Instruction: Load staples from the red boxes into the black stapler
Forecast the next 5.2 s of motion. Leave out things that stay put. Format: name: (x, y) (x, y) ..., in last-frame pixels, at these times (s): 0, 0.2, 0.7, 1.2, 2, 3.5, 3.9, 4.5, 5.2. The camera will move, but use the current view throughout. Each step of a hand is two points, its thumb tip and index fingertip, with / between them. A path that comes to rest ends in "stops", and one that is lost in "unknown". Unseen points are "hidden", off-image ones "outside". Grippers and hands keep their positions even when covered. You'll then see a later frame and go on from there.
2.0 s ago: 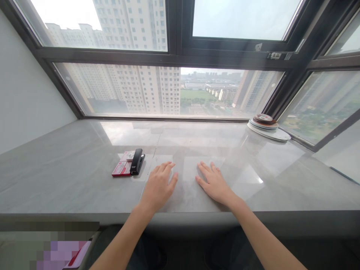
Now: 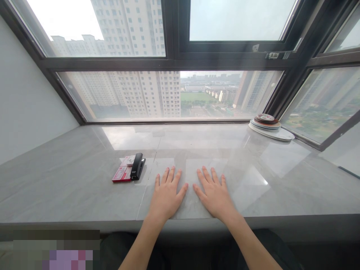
black stapler: (137, 166) (137, 166) (137, 166) (137, 166) (137, 166) (136, 166) (148, 160) (175, 164) (192, 164)

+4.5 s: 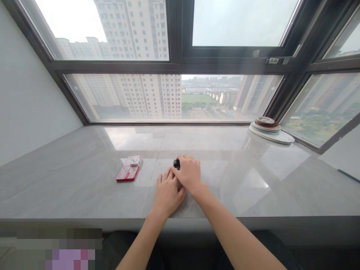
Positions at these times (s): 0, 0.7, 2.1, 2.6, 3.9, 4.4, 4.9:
black stapler: (177, 164) (194, 164) (199, 166) stops
red staple box: (132, 173) (132, 173) (132, 174) (189, 183) (195, 182) (192, 185) (192, 188)
strip of staples: hidden hidden hidden hidden (196, 180) (190, 183) (188, 184)
left hand: (184, 184)/(183, 171) (184, 182)/(182, 168) (143, 180)/(138, 173) (186, 189)/(187, 181) (185, 187)/(189, 175) (184, 180)/(187, 179) (184, 173)/(181, 169)
right hand: (174, 166)/(177, 162) (217, 159)/(211, 161) (207, 180)/(203, 179) (196, 178)/(198, 187) (201, 179)/(201, 180) (201, 189)/(198, 184) (189, 184)/(187, 184)

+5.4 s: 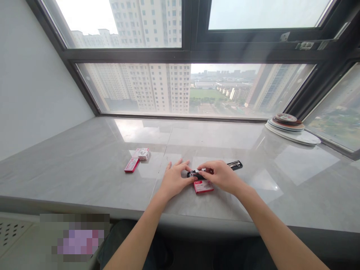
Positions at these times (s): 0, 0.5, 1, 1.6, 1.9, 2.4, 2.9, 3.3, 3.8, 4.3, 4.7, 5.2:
black stapler: (211, 171) (214, 169) (213, 168) (202, 168) (208, 167) (207, 174) stops
red staple box: (204, 187) (204, 187) (204, 187) (204, 187) (199, 184) (189, 179) (204, 181) (207, 189) stops
red staple box: (132, 165) (132, 165) (132, 165) (132, 165) (132, 165) (132, 165) (132, 165) (133, 164) (171, 179) (200, 180) (202, 179) (204, 184)
left hand: (197, 179)/(192, 175) (198, 178)/(192, 175) (197, 179)/(191, 175) (189, 171)/(194, 170) (199, 196)/(220, 195) (187, 188)/(191, 166) (198, 188)/(199, 166) (139, 166)/(126, 160) (171, 186)/(172, 170) (206, 194)/(203, 175) (209, 196)/(204, 167) (140, 161)/(143, 150)
right hand: (201, 171)/(198, 173) (203, 175)/(202, 176) (227, 165)/(223, 162) (205, 171)/(205, 167) (206, 167)/(205, 164) (208, 171)/(204, 168) (206, 170)/(204, 169) (208, 170)/(206, 168) (207, 171)/(204, 171) (206, 172)/(204, 174) (217, 165)/(212, 164) (219, 166)/(212, 166)

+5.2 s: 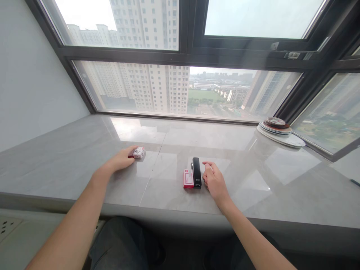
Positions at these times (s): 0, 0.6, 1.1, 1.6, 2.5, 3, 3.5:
black stapler: (196, 173) (197, 172) (196, 172) (197, 173) (198, 171) (246, 171) (261, 171)
red staple box: (188, 184) (188, 184) (188, 184) (188, 184) (190, 183) (242, 182) (253, 181)
red staple box: (188, 177) (188, 177) (188, 177) (188, 177) (190, 180) (242, 179) (253, 178)
red staple box: (132, 154) (179, 172) (188, 175) (189, 175) (190, 174) (241, 175) (254, 174)
small white patterned box: (139, 152) (139, 152) (139, 152) (141, 156) (187, 162) (233, 161) (244, 163)
left hand: (134, 159)/(138, 149) (179, 180)/(178, 162) (193, 188)/(193, 167) (143, 149)/(139, 152) (190, 165)/(191, 161) (237, 166)/(234, 161) (239, 157)/(223, 155)
right hand: (208, 165)/(203, 165) (202, 168)/(198, 168) (199, 170)/(196, 167) unknown

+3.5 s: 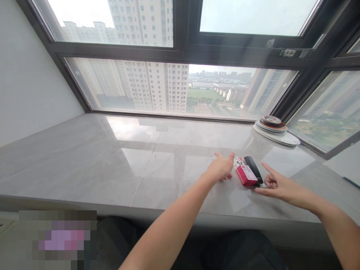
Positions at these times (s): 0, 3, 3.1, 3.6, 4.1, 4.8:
left hand: (232, 155)/(217, 154) (169, 172)/(171, 165) (172, 169)/(175, 159) (180, 174)/(178, 160) (180, 175)/(177, 162) unknown

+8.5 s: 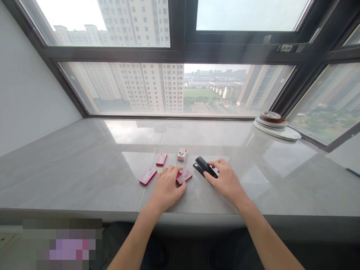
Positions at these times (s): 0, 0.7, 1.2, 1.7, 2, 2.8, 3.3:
black stapler: (206, 168) (189, 167) (204, 171) stops
red staple box: (184, 176) (189, 184) (189, 184) (193, 185) (195, 185) (192, 185) (186, 185)
left hand: (184, 181)/(186, 169) (187, 191)/(188, 179) (183, 192)/(184, 179) (186, 191)/(185, 183) stops
right hand: (207, 172)/(205, 164) (187, 161)/(189, 162) (229, 165)/(221, 172) (199, 180)/(203, 189) (204, 174)/(203, 175) (187, 169)/(188, 171) (187, 185)/(188, 189)

